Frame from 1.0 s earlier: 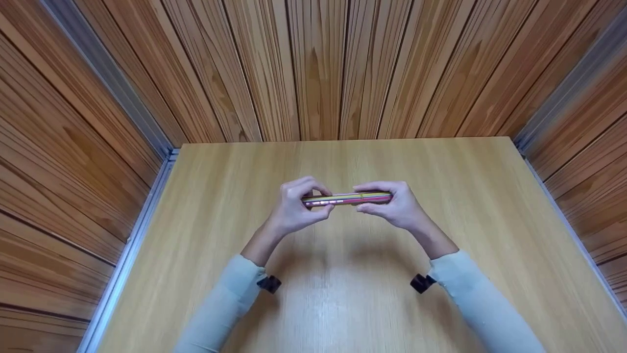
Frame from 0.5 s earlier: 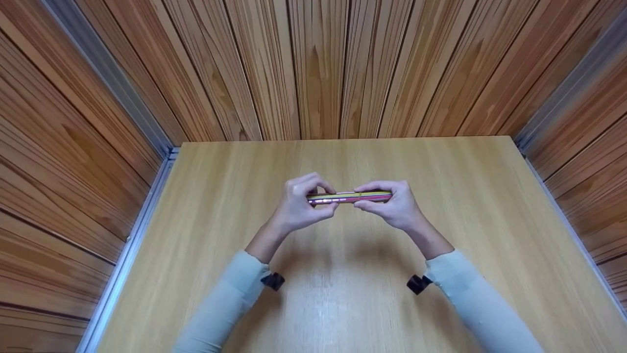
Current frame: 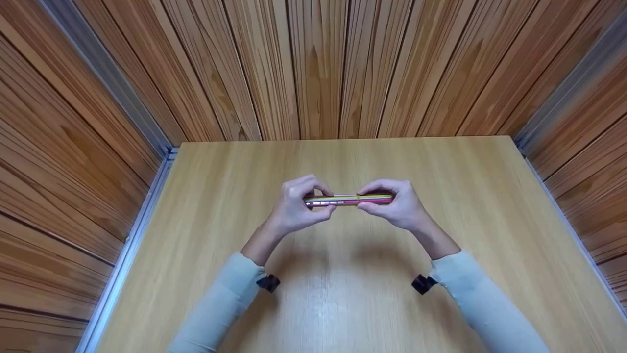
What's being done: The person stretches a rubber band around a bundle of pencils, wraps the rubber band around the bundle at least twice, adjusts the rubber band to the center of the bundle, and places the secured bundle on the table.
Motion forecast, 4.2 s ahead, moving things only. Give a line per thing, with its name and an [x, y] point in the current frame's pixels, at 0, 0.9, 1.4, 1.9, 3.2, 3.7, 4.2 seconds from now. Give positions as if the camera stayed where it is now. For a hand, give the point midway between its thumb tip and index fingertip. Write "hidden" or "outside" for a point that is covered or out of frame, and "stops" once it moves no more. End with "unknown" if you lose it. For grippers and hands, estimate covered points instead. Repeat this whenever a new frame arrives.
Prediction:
right hand: [363, 201] [359, 199] [358, 201] [351, 206] [354, 205] [353, 206] [366, 201]

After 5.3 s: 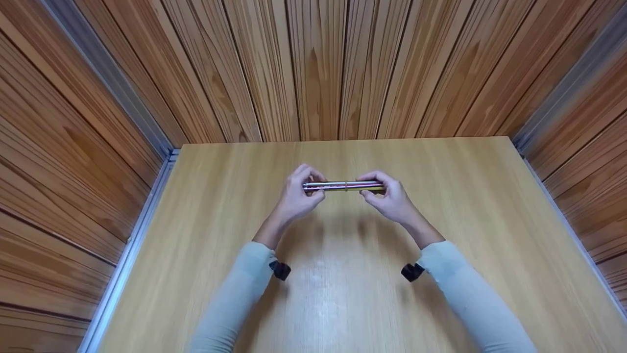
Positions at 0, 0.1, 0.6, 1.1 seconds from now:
bundle of colored pencils with rubber band: [344, 185] [344, 185] [341, 199] [340, 210]
left hand: [328, 187] [327, 188] [322, 200] [322, 211]
right hand: [364, 188] [364, 188] [363, 201] [362, 210]

